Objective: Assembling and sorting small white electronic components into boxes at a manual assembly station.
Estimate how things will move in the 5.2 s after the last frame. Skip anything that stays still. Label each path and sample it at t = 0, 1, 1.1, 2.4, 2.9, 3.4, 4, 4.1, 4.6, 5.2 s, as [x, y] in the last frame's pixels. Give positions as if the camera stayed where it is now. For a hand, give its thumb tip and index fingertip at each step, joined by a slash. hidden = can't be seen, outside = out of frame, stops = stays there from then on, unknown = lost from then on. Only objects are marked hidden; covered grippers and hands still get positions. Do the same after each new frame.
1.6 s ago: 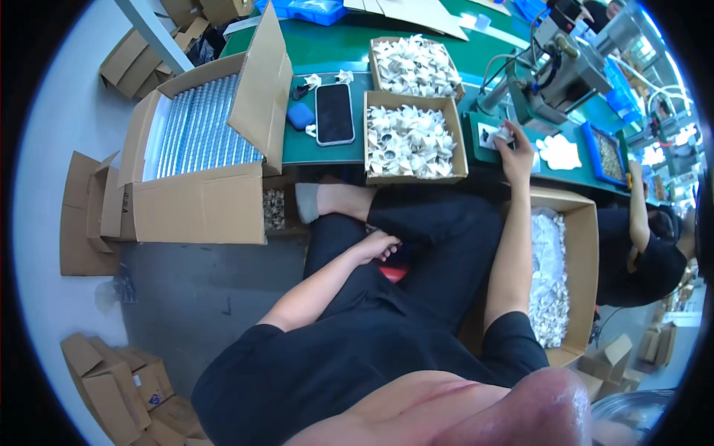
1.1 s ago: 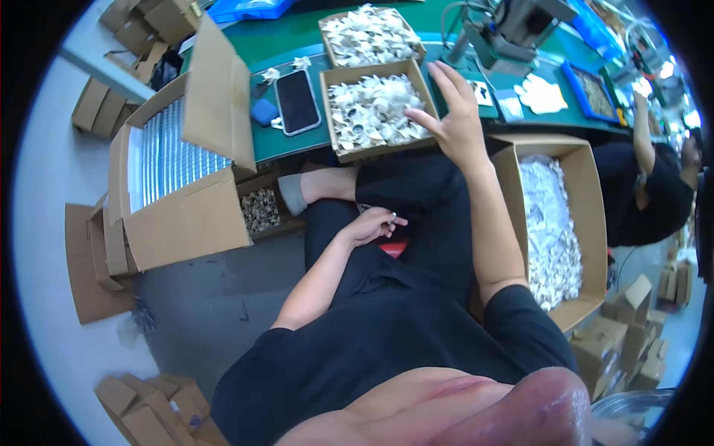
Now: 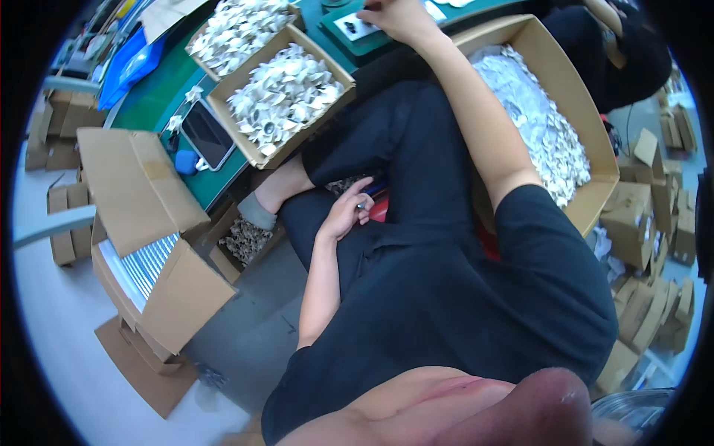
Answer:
white plastic impeller: hidden [547, 139] [545, 136] hidden hidden [666, 190] [381, 159] [380, 160] [389, 65] [351, 32]
left hand: [365, 197]/[372, 181] [370, 190]/[378, 190] [371, 189]/[378, 189] outside/[395, 280] [79, 392]/[69, 277] [138, 399]/[71, 310] [354, 175]/[358, 170] [333, 194]/[331, 189] [317, 195]/[314, 194] [275, 181]/[275, 182]
right hand: [361, 10]/[368, 3] [544, 142]/[545, 134] [542, 141]/[543, 133] [618, 287]/[629, 239] unknown

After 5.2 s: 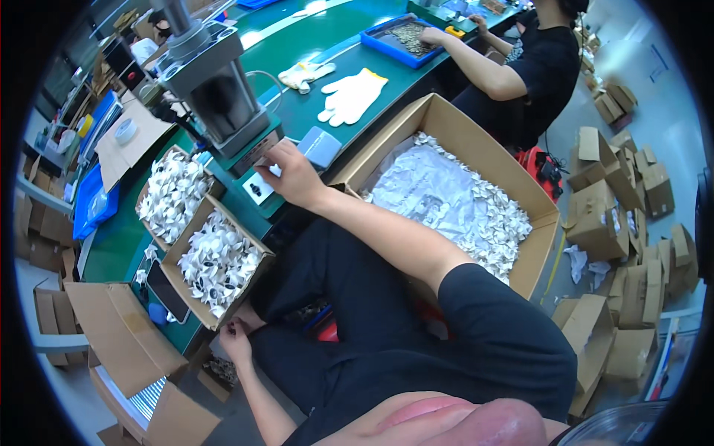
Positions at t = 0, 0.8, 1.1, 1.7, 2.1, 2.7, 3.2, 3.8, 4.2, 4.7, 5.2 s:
white plastic impeller: [271, 167] [280, 175] [259, 163] [256, 165] [257, 164] [257, 164] [256, 166] [263, 171] stops
left hand: [236, 320]/[236, 320] [218, 295]/[201, 301] [223, 314]/[218, 312] [229, 303]/[227, 305] [227, 304]/[225, 301] [229, 298]/[220, 291] [231, 294]/[220, 288] [235, 297]/[224, 290] [235, 292]/[222, 285] [242, 291]/[228, 285] [238, 298]/[231, 298]
right hand: [258, 171]/[262, 162] [274, 172]/[270, 168] [262, 185]/[251, 174] [264, 187]/[253, 175] [264, 186]/[253, 175] [270, 188]/[255, 177] [273, 188]/[254, 172] [461, 227]/[469, 214] [463, 241]/[469, 241] [432, 195]/[438, 197] [301, 123]/[305, 118]

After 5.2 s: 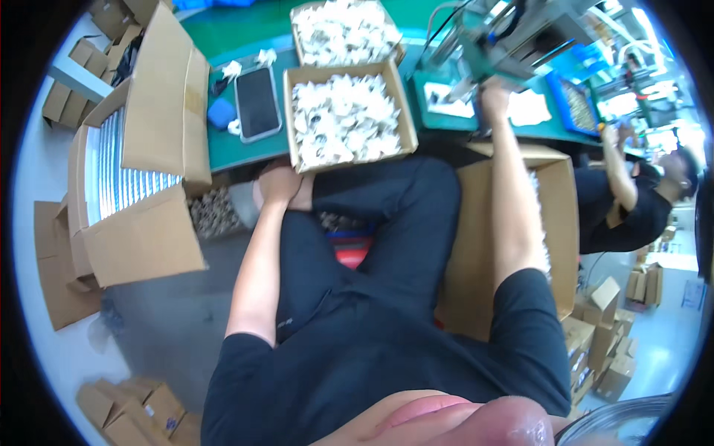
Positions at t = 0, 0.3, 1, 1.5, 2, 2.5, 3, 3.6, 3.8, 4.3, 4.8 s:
white plastic impeller: [461, 89] [454, 91] [463, 88] [457, 90] [478, 98] hidden hidden hidden hidden hidden hidden
small dark metal ring insert: hidden hidden hidden hidden hidden hidden [357, 205] [416, 161] [475, 99] [455, 94] [453, 93]
left hand: [301, 163]/[290, 159] [304, 162]/[294, 157] [301, 157]/[290, 145] [296, 161]/[284, 143] [305, 161]/[292, 145] [294, 156]/[283, 150] [334, 175]/[358, 183] [315, 169]/[304, 154] [300, 162]/[290, 141] [301, 161]/[291, 141] [280, 165]/[271, 156]
right hand: [474, 84]/[477, 83] [448, 100]/[457, 81] [439, 97]/[446, 81] [437, 98]/[444, 78] [459, 95]/[461, 89] [384, 102]/[396, 69] [366, 208]/[362, 200] [413, 168]/[410, 150] [464, 104]/[470, 93] [444, 93]/[448, 86] [515, 214]/[526, 209]

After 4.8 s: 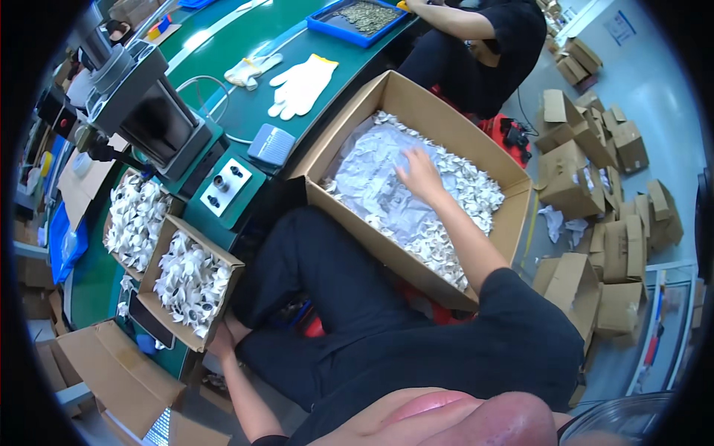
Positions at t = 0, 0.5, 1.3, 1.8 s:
white plastic impeller: hidden hidden [451, 205] [263, 157]
left hand: [218, 315]/[208, 313] [217, 319]/[209, 317] [225, 331]/[225, 336] [222, 343]/[221, 343]
right hand: [397, 169]/[403, 154] [450, 210]/[452, 201] [450, 208]/[450, 201] [268, 137]/[260, 146]

